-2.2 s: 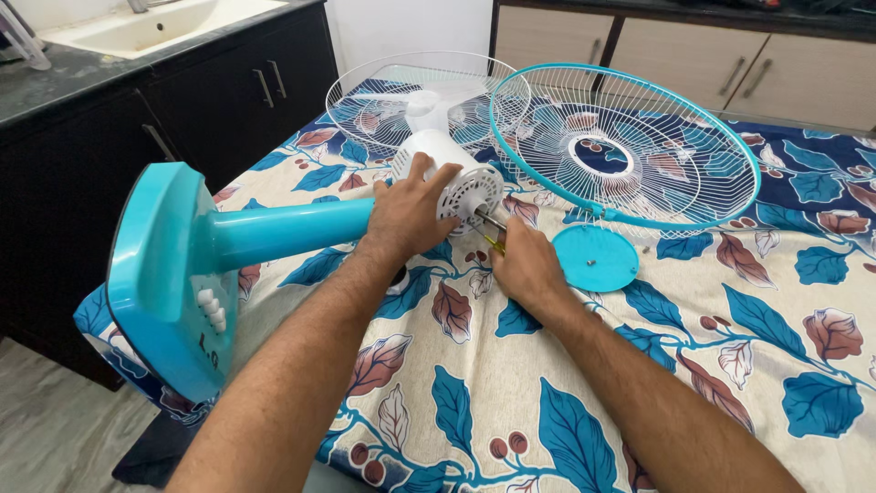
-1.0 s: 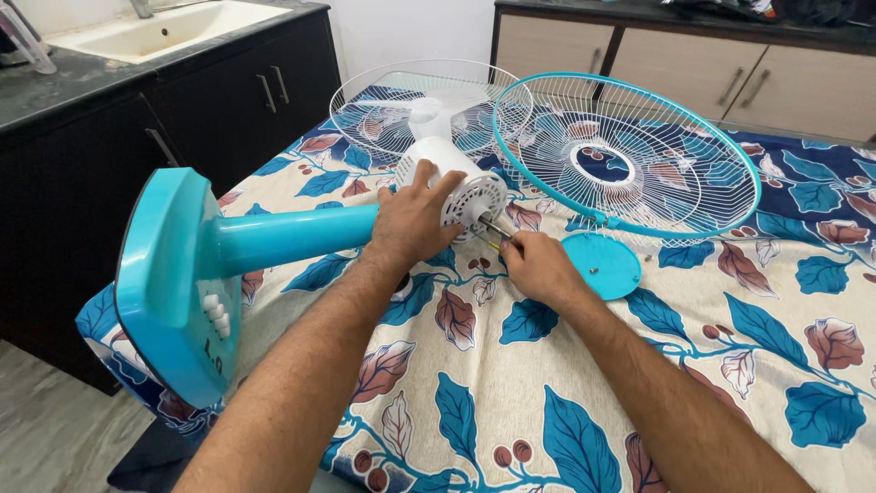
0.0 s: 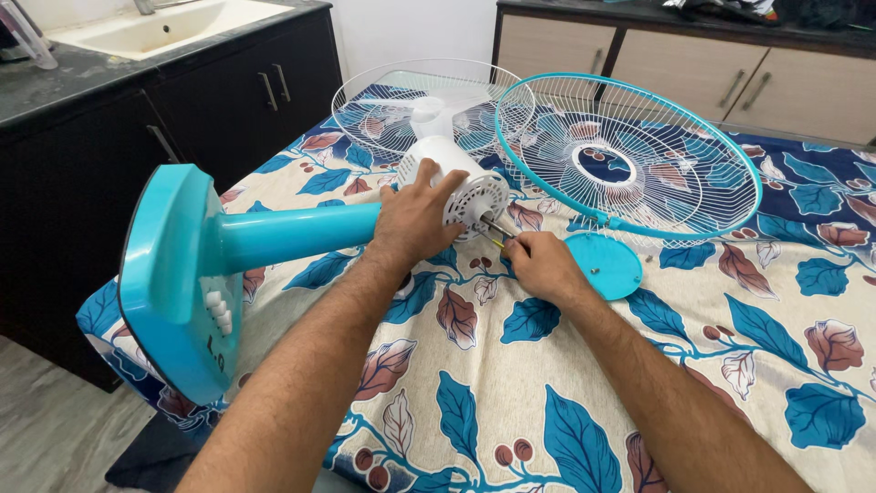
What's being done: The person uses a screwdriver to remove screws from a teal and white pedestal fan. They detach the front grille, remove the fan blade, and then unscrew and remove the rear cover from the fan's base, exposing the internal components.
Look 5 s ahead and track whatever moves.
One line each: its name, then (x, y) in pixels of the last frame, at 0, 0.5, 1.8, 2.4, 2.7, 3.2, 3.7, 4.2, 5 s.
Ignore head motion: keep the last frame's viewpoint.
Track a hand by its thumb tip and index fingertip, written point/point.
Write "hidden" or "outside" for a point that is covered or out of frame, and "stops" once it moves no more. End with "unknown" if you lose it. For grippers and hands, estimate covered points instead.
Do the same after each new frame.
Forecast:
teal and white fan body: (286, 234) (268, 237) (279, 236) stops
yellow-handled screwdriver: (501, 245) (492, 247) (500, 248) (497, 249) (506, 252) (555, 233) (549, 236) (609, 234) (696, 210)
round white perforated motor cover: (476, 203) (468, 205) (473, 203) (472, 204) (484, 216) (487, 221) (497, 234) (534, 236) (624, 227)
left hand: (459, 235)/(463, 177) (455, 236)/(457, 177) (455, 236)/(459, 179) (453, 235)/(460, 174) (453, 242)/(474, 187) (461, 251)/(460, 227) (480, 249)/(465, 250) (484, 277)/(470, 250) (535, 279)/(530, 272)
right hand: (508, 244)/(510, 255) (502, 250)/(511, 267) (490, 252)/(506, 253) (485, 259)/(504, 248) (484, 259)/(508, 247) (528, 238)/(537, 193) (526, 237)/(529, 216) (577, 246)/(583, 231) (655, 225)/(659, 216)

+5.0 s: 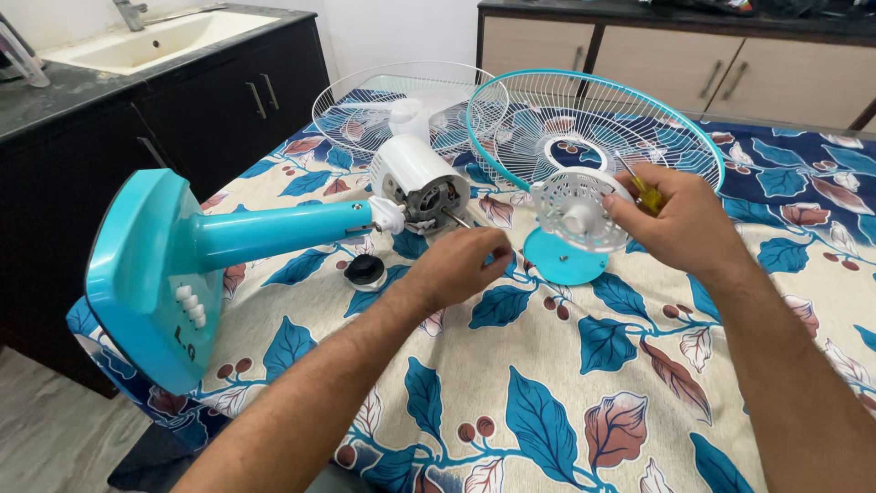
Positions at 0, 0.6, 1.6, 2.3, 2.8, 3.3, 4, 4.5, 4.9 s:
teal and white fan body: (260, 233) (260, 233) (262, 232) (259, 233) (262, 230) (260, 225) (268, 215) (272, 221) (274, 221)
yellow-handled screwdriver: (645, 192) (624, 229) (501, 268) (480, 225) (469, 229) (469, 227) (475, 223) (489, 185) (472, 172)
round white perforated motor cover: (582, 211) hidden (597, 251) stops
left hand: (502, 264)/(498, 257) (539, 250)/(533, 236) (393, 218)/(379, 178) (372, 237)/(357, 207) (378, 243)/(364, 193) (327, 256)/(327, 208) (346, 246)/(339, 191) (335, 248)/(313, 208) (337, 250)/(330, 201)
right hand: (607, 208)/(613, 199) (621, 251)/(632, 237) (492, 277)/(498, 271) (462, 222)/(472, 236) (454, 229)/(465, 238) (456, 222)/(465, 231) (462, 224)/(468, 220) (466, 174)/(485, 174) (410, 163)/(464, 172)

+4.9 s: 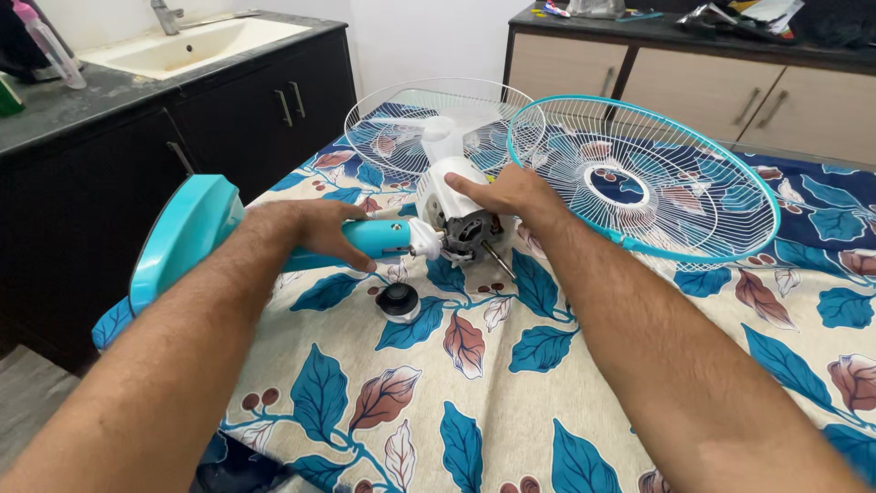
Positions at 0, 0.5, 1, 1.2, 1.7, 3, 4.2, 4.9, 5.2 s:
teal and white fan body: (301, 241) (296, 228) (298, 191) (297, 187) (299, 178) (312, 285) (313, 275) stops
yellow-handled screwdriver: (513, 200) (494, 185) (527, 167) (529, 189) (517, 206) (577, 272) (441, 222) (448, 202) (453, 199)
left hand: (365, 276)/(360, 222) (379, 269)/(369, 211) (378, 220)/(363, 160) (364, 200)/(362, 164) (368, 185)/(373, 171) (375, 319)/(381, 271) (420, 265)/(414, 238) (398, 224)/(397, 230) (409, 219)/(389, 238)
right hand: (446, 186)/(499, 196) (456, 208)/(500, 206) (472, 185)/(515, 156) (470, 191)/(522, 152) (466, 216)/(513, 173) (523, 304)/(549, 292) (436, 229)/(438, 224) (441, 214)/(439, 217) (446, 210)/(440, 213)

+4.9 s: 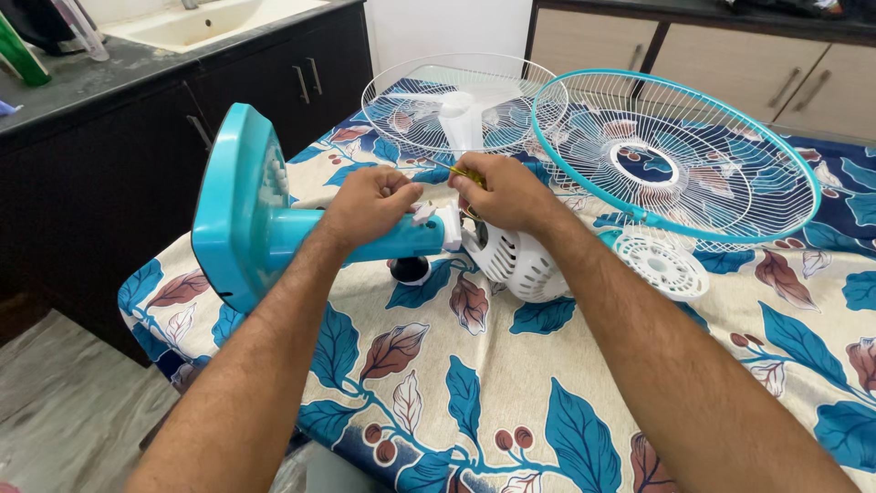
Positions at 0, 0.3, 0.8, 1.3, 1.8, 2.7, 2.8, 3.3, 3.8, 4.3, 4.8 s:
yellow-handled screwdriver: (463, 173) (468, 170) (463, 175) (467, 168) (468, 177) (464, 203) (462, 209) (455, 197) (480, 180) (697, 186) (679, 200)
small white wing screw knob: (423, 212) (424, 215) (420, 215) (420, 210) (424, 217) (426, 205) (427, 208) (427, 200) (440, 177) (679, 231) hidden
left hand: (414, 193)/(412, 200) (425, 188)/(405, 207) (429, 204)/(417, 203) (431, 190)/(438, 183) (427, 192)/(413, 209) (429, 198)/(433, 184) (427, 198)/(427, 178) (418, 197)/(431, 185) (437, 210)/(434, 196) (442, 226)/(430, 213) (435, 229)/(431, 212)
right hand: (456, 184)/(454, 187) (461, 180)/(455, 184) (456, 184)/(455, 184) (459, 182)/(458, 187) (458, 182)/(455, 186) (440, 216)/(438, 189) (442, 220)/(435, 192) (436, 201)/(451, 205) (449, 182)/(450, 169) (677, 221)/(725, 218) (655, 220)/(686, 233)

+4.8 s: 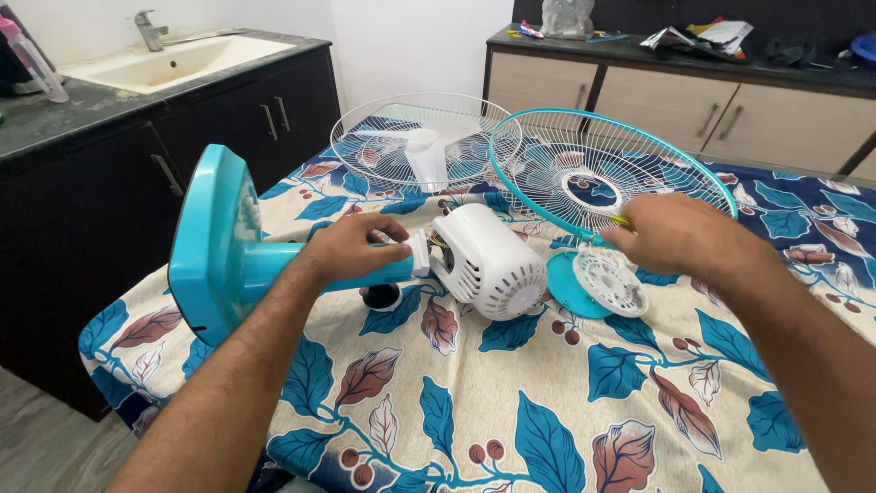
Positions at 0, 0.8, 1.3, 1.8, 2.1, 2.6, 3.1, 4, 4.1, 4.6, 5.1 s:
yellow-handled screwdriver: (619, 219) (439, 196) (427, 205) (417, 205) (416, 203) (413, 209) (398, 207) (406, 206) (409, 204) (406, 217) (402, 213)
left hand: (404, 255)/(400, 239) (403, 286)/(381, 242) (404, 286)/(383, 246) (403, 256)/(403, 213) (420, 198)/(425, 177) (428, 186)/(421, 183) (413, 189)/(386, 190) (428, 199)/(397, 197) (433, 199)/(398, 193) (423, 188)/(409, 196) (417, 182)/(408, 188)
right hand: (600, 237)/(628, 248) (424, 200)/(424, 193) (415, 208)/(417, 208) (406, 212)/(413, 209) (407, 217)/(413, 218) (408, 217)/(407, 229) (404, 224)/(404, 230) (401, 233)/(404, 241) (399, 233)/(403, 239) (397, 238)/(404, 243) (397, 230)/(403, 240)

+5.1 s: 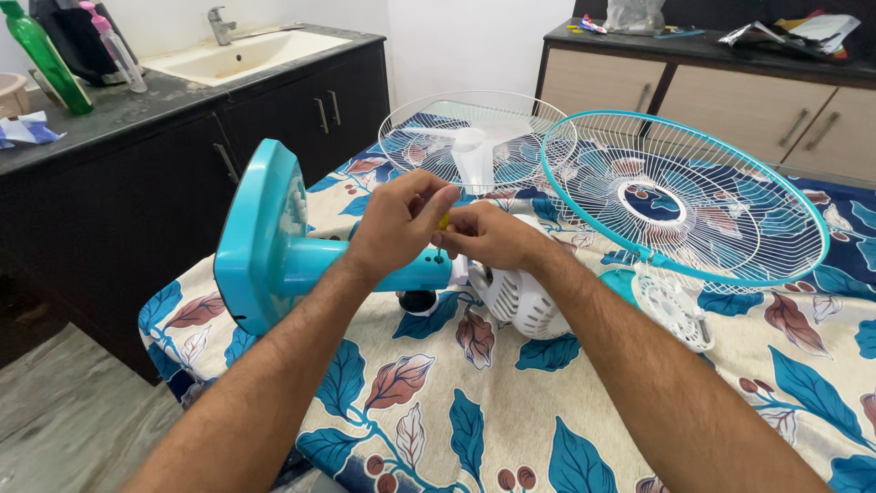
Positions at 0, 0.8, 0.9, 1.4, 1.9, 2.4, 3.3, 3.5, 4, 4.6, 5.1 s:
yellow-handled screwdriver: (443, 222) (437, 217) (438, 217) (444, 222) (443, 220) (441, 214) (446, 219) (443, 222) (445, 214) (440, 211) (477, 190)
left hand: (462, 193)/(451, 197) (459, 203)/(428, 202) (465, 204)/(428, 205) (456, 191)/(455, 196) (463, 202)/(432, 203) (466, 201)/(438, 193) (464, 207)/(440, 208) (448, 195)/(461, 194) (459, 209)/(438, 195) (462, 209)/(436, 198) (455, 214)/(438, 196)
right hand: (437, 238)/(442, 248) (437, 239)/(444, 249) (438, 239)/(443, 248) (436, 241)/(443, 250) (437, 245)/(450, 255) (440, 236)/(446, 245) (440, 247)/(442, 249) (440, 244)/(443, 246) (435, 244)/(441, 246) (437, 246)/(445, 247) (464, 204)/(461, 211)

